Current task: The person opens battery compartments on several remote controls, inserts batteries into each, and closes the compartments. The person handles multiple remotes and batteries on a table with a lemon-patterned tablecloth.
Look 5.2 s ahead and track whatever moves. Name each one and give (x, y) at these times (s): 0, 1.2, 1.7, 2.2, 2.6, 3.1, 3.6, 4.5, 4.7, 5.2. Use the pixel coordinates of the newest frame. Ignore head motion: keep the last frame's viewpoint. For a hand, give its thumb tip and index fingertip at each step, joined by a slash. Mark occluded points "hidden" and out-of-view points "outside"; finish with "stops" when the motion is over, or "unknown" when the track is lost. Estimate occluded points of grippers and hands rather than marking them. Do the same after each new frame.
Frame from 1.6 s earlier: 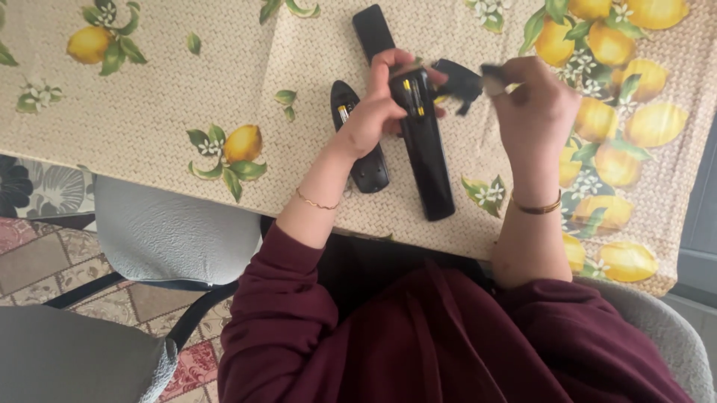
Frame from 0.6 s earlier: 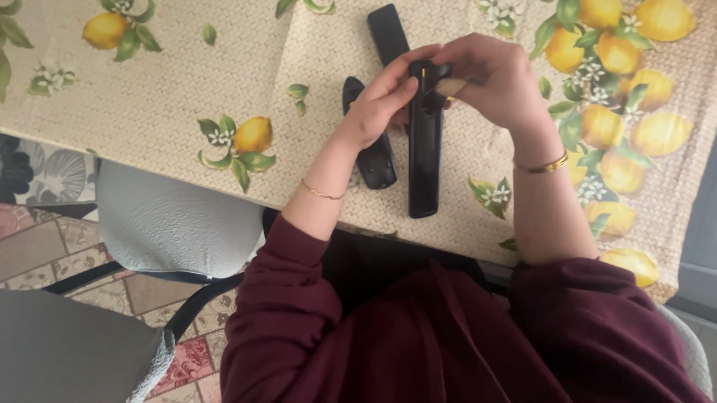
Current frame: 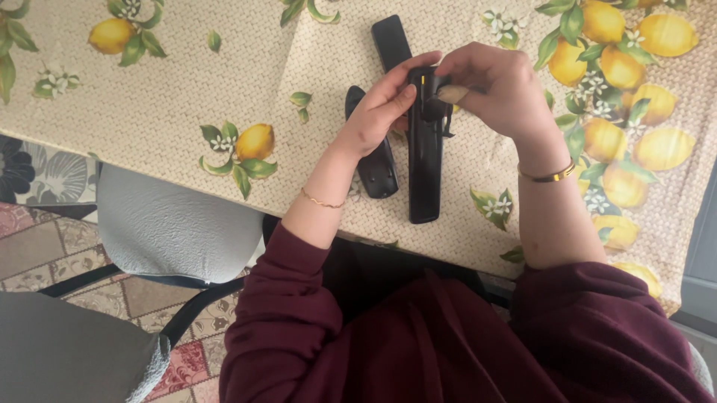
long glossy black remote with red button: (425, 146) (422, 154) (418, 159) (411, 157) (407, 161) (406, 158) (411, 158) (416, 150) (417, 151) (413, 142)
small glossy black battery cover: (434, 95) (429, 97) (426, 106) (413, 104) (412, 108) (411, 102) (416, 107) (413, 92) (415, 92) (409, 83)
left hand: (418, 86)/(438, 56) (429, 110)/(436, 76) (431, 114)/(436, 80) (401, 107)/(423, 79) (402, 107)/(426, 85) (412, 105)/(422, 77) (415, 107)/(418, 77) (409, 110)/(411, 51) (411, 114)/(411, 54) (403, 106)/(399, 58)
right hand: (443, 94)/(441, 76) (428, 117)/(430, 80) (432, 127)/(429, 85) (419, 122)/(424, 85) (426, 116)/(425, 90) (408, 131)/(419, 85) (421, 126)/(423, 88) (415, 123)/(413, 72) (411, 122)/(410, 76) (408, 110)/(410, 60)

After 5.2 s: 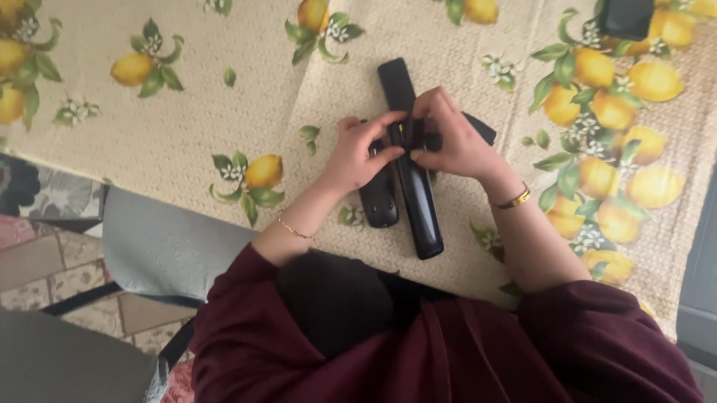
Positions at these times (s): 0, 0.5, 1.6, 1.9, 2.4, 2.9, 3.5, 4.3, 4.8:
long glossy black remote with red button: (416, 188) (411, 187) (413, 187) (406, 185) (418, 186) (420, 174) (417, 164) (425, 172) (474, 132)
small glossy black battery cover: (412, 135) (402, 140) (402, 139) (392, 142) (393, 140) (391, 131) (399, 128) hidden hidden
left hand: (406, 155)/(402, 113) (402, 158)/(396, 112) (402, 153)/(395, 118) (393, 149)/(388, 116) (399, 152)/(392, 119) (393, 145)/(385, 113) (398, 157)/(382, 104) (385, 142)/(385, 116) (340, 106)/(351, 104)
right hand: (411, 158)/(413, 116) (412, 157)/(404, 124) (402, 153)/(402, 119) (432, 140)/(425, 127) (410, 158)/(409, 150) (389, 167)/(387, 157) (394, 165)/(411, 110) (419, 127)/(406, 112) (477, 90)/(474, 93)

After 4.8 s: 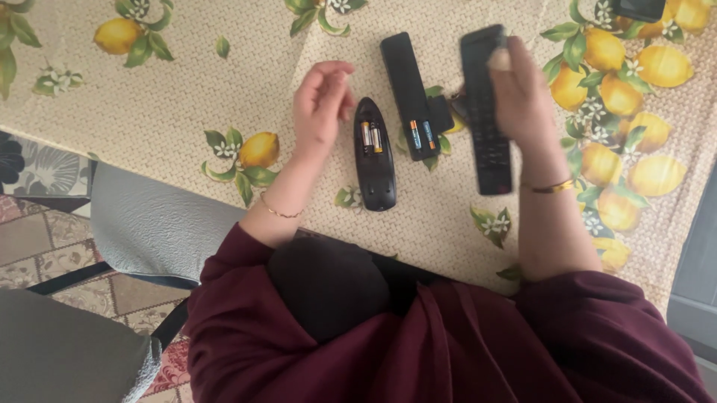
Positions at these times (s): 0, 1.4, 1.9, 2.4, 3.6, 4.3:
long glossy black remote with red button: (487, 110) (487, 193) stops
blue and orange battery: (428, 135) (428, 135) (432, 135) (433, 134) (445, 103) (431, 141)
left hand: (341, 74)/(355, 72) (410, 145)/(416, 105) (410, 147)/(418, 114) (409, 147)/(417, 115) (407, 146)/(416, 123) (400, 136)/(404, 129)
right hand: (495, 62)/(491, 66) (440, 107)/(447, 102) (442, 133)/(432, 120) (426, 159)/(432, 123) (437, 97)/(445, 96) (424, 142)/(433, 127)

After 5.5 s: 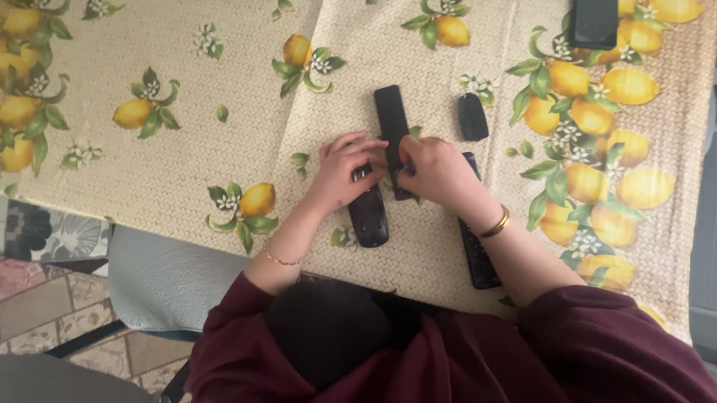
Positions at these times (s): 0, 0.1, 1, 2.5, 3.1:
left hand: (384, 176)/(386, 168) (385, 175)/(386, 167) (385, 174)/(387, 166) (355, 150)/(361, 143) (364, 155)/(363, 148)
right hand: (396, 178)/(408, 161) (396, 177)/(408, 160) (412, 177)/(411, 164) (438, 179)/(452, 154) (436, 165)/(436, 142)

